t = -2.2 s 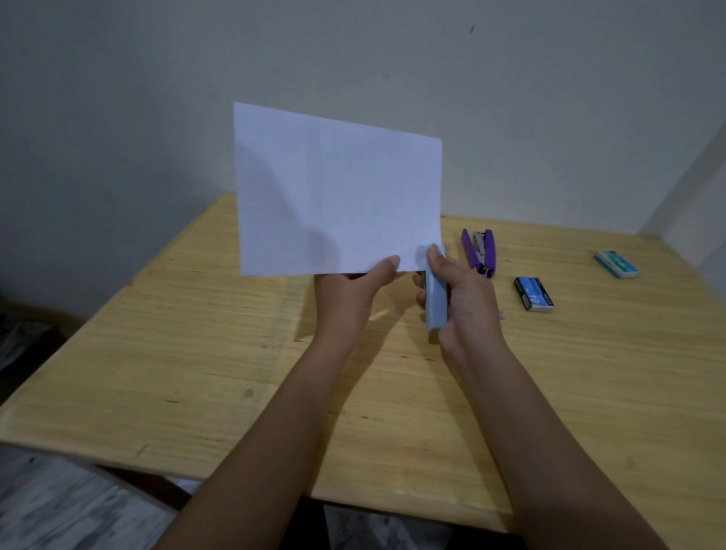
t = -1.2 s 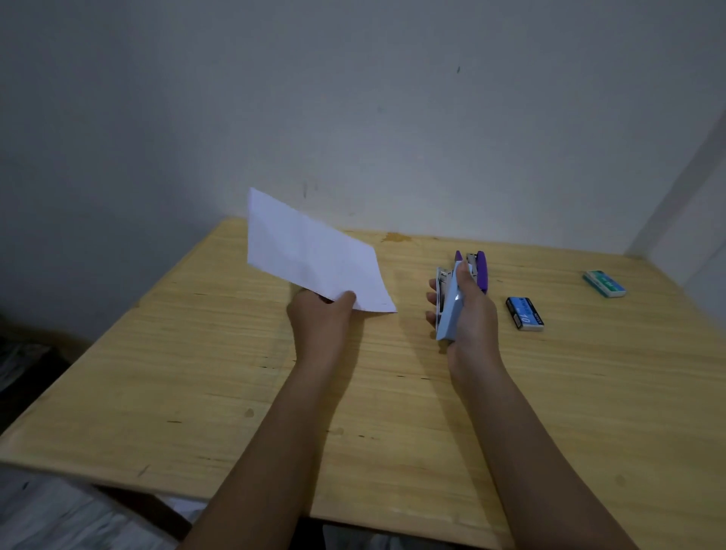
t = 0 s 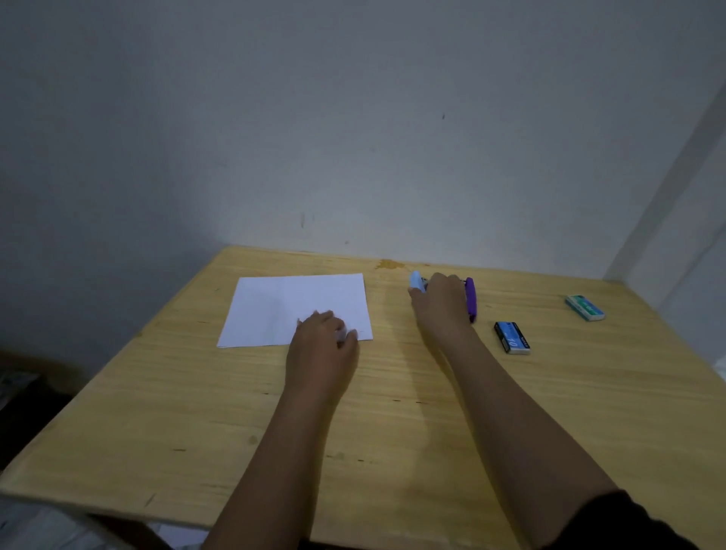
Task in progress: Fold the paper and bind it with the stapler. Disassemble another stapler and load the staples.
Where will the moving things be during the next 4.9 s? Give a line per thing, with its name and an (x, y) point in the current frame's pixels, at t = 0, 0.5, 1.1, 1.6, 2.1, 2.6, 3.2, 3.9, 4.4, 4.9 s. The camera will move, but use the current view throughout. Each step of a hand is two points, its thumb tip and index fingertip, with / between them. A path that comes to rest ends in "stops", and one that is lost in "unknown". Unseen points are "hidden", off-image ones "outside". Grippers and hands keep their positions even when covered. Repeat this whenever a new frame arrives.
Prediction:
purple stapler: (470, 297) (463, 293) (455, 289) (474, 288) (449, 331) (449, 331) (433, 334) (428, 316) (407, 305) (265, 318)
left hand: (349, 328)/(344, 339) (350, 327)/(344, 305) (349, 328)/(343, 307) (383, 305)/(373, 291) (433, 308)/(436, 293) (445, 323)/(453, 312) (408, 315)/(410, 304) (374, 302)/(374, 293) (348, 283)/(352, 284) (229, 298)/(242, 299)
right hand: (415, 284)/(426, 293) (433, 267)/(453, 264) (455, 281)/(474, 279) (479, 269)/(494, 256) (456, 306)/(459, 293) (458, 303)/(443, 311) (474, 304)/(459, 313) (499, 308)/(487, 313) (477, 298)/(459, 299) (329, 307)/(317, 312)

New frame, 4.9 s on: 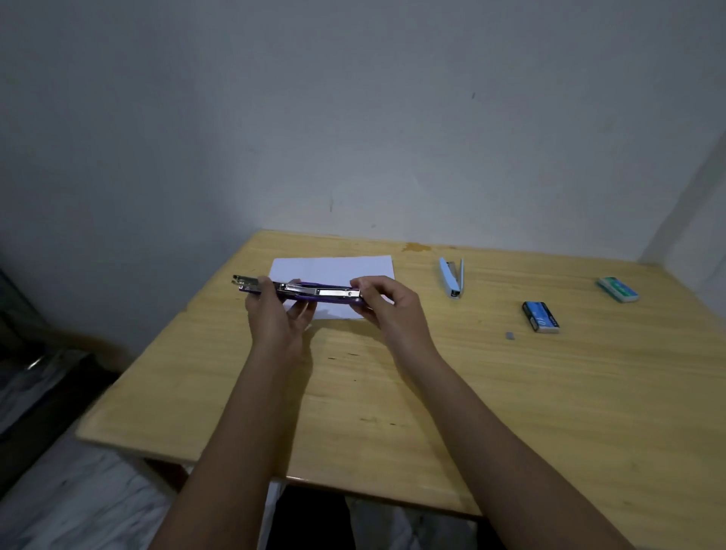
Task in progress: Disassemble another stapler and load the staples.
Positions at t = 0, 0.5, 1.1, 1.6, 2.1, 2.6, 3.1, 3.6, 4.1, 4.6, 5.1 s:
purple stapler: (302, 291) (316, 311) (435, 339) (451, 336) (464, 317) (438, 316) (441, 315) (436, 330) stops
blue staple box: (540, 316) (540, 316) (540, 316) (540, 316) (540, 316) (540, 316) (540, 316) (558, 349) (520, 373) (529, 367) (513, 368)
small piece of staples: hidden (388, 322) (510, 318) hidden hidden hidden (522, 328) stops
left hand: (267, 275)/(278, 277) (312, 264)/(332, 274) (459, 304)/(462, 311) (472, 349)/(474, 329) (444, 328)/(452, 312) (416, 319)/(418, 304) (424, 316)/(418, 303) (521, 334)/(515, 310) (508, 377)/(501, 350) (500, 370)/(494, 351) (496, 370)/(493, 351)
right hand: (361, 283)/(350, 288) (391, 318)/(384, 316) (512, 314)/(511, 316) (493, 287)/(483, 298) (507, 297)/(496, 300) (474, 288)/(468, 299) (538, 303)/(534, 289) (559, 333)/(569, 338) (514, 390)/(514, 365) (537, 380)/(535, 354) (502, 352)/(500, 352)

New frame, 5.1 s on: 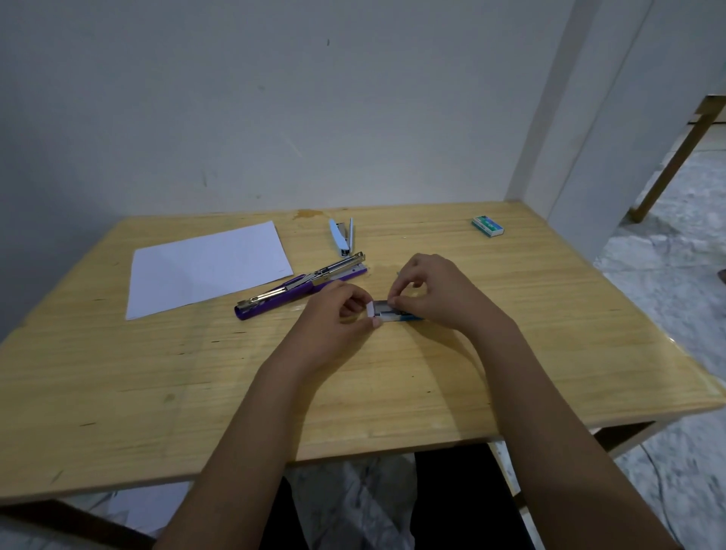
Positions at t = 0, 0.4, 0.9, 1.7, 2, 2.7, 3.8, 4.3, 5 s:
purple stapler: (302, 286) (302, 286) (302, 286) (302, 286) (302, 286) (302, 286) (315, 279) (315, 279) (315, 286)
blue staple box: (395, 312) (388, 313) (405, 309) (404, 315) (401, 313) (404, 309) hidden (461, 277) (461, 277)
strip of staples: hidden (378, 307) (412, 278) (407, 286) (403, 284) hidden (419, 247) (351, 270) (352, 282)
left hand: (382, 317)/(378, 300) (383, 317)/(378, 300) (381, 316)/(377, 298) (387, 314)/(391, 303) (397, 315)/(396, 297) (391, 301)/(396, 291) (326, 280)/(325, 266) (328, 282)/(331, 267) (337, 288)/(340, 271)
right hand: (387, 299)/(386, 299) (373, 308)/(377, 308) (412, 269)/(411, 276) (411, 278)/(413, 284) (408, 278)/(409, 284) (412, 296)/(405, 293) (419, 253)/(419, 242) (358, 271)/(349, 266) (355, 288)/(351, 275)

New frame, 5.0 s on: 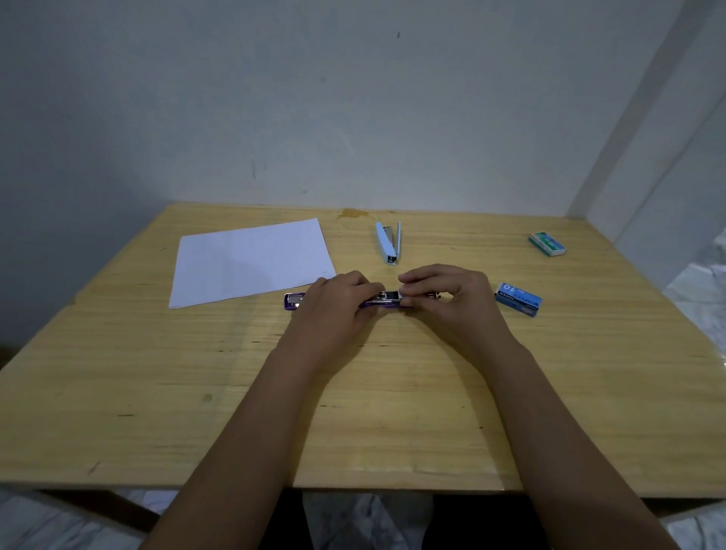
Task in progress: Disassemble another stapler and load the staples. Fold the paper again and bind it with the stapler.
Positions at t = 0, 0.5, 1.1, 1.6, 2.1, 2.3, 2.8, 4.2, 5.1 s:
white paper: (251, 261) (251, 261) (251, 261) (251, 261) (251, 261) (251, 261) (251, 261) (267, 269) (355, 238)
purple stapler: (372, 299) (372, 298) (378, 293) (389, 267) (380, 286) (394, 273) (423, 263) (343, 261) (442, 217)
left hand: (384, 298)/(387, 280) (382, 299)/(384, 279) (382, 297)/(368, 284) (331, 255)/(325, 246) (361, 248)/(365, 237) (400, 245)/(405, 226) (421, 232)/(429, 220) (284, 248)/(250, 228) (307, 232)/(313, 209)
right hand: (404, 300)/(400, 286) (407, 296)/(402, 283) (431, 278)/(423, 285) (453, 259)/(439, 267) (427, 270)/(418, 265) (428, 268)/(420, 256) (438, 254)/(404, 249) (314, 254)/(337, 248) (400, 232)/(409, 206)

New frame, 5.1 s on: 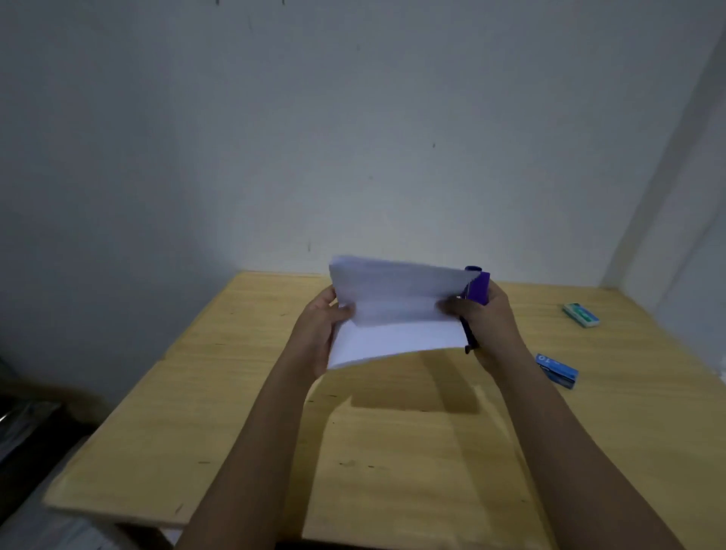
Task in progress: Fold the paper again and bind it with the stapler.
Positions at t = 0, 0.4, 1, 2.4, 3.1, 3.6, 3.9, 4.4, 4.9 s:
white paper: (399, 312) (408, 338) (406, 341) (412, 321) (399, 335) (407, 344) (408, 359) (401, 344) (406, 335)
purple stapler: (475, 297) (484, 293) (480, 314) (491, 301) (486, 314) (488, 318) (488, 315) (480, 331) (489, 327)
left hand: (358, 306)/(364, 287) (346, 293)/(375, 316) (369, 304)/(368, 295) (368, 322)/(381, 310) (359, 324)/(374, 314) (350, 309)/(372, 330) (380, 340)/(372, 324) (378, 325)/(357, 288) (378, 337)/(373, 311)
right hand: (438, 307)/(446, 286) (454, 308)/(461, 291) (436, 311)/(462, 302) (448, 314)/(458, 296) (452, 321)/(460, 300) (448, 323)/(461, 304) (447, 328)/(460, 308) (440, 324)/(450, 312) (449, 323)/(460, 301)

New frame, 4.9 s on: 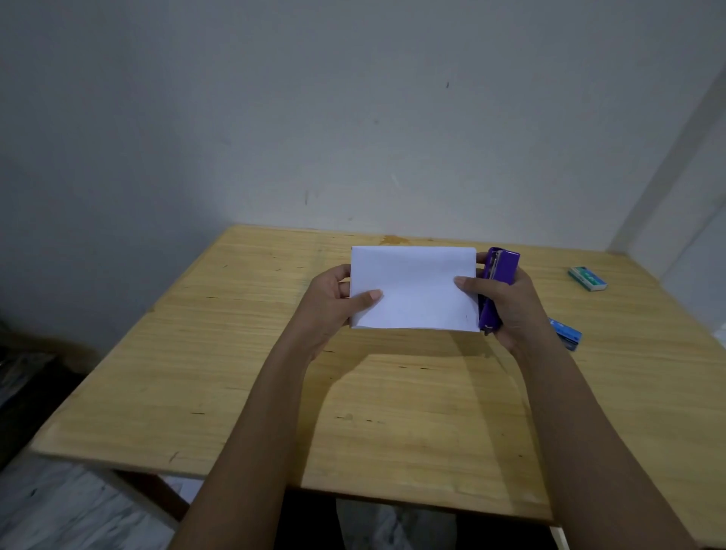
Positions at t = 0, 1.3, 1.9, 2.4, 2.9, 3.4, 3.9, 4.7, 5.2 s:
white paper: (414, 288) (416, 305) (422, 307) (420, 312) (411, 307) (409, 298) (416, 308) (417, 319) (424, 290)
purple stapler: (497, 286) (498, 278) (512, 270) (506, 269) (494, 285) (498, 290) (497, 285) (495, 291) (511, 281)
left hand: (380, 293)/(375, 266) (369, 256)/(378, 277) (376, 267)/(388, 268) (384, 263)/(383, 268) (371, 259)/(373, 277) (360, 253)/(359, 287) (366, 251)/(369, 281) (355, 260)/(348, 297) (376, 283)/(384, 288)
right hand: (455, 281)/(468, 257) (457, 263)/(481, 255) (468, 256)/(495, 248) (457, 263)/(489, 255) (447, 273)/(476, 268) (454, 279)/(479, 275) (456, 266)/(480, 266) (450, 274)/(475, 274) (466, 266)/(495, 264)

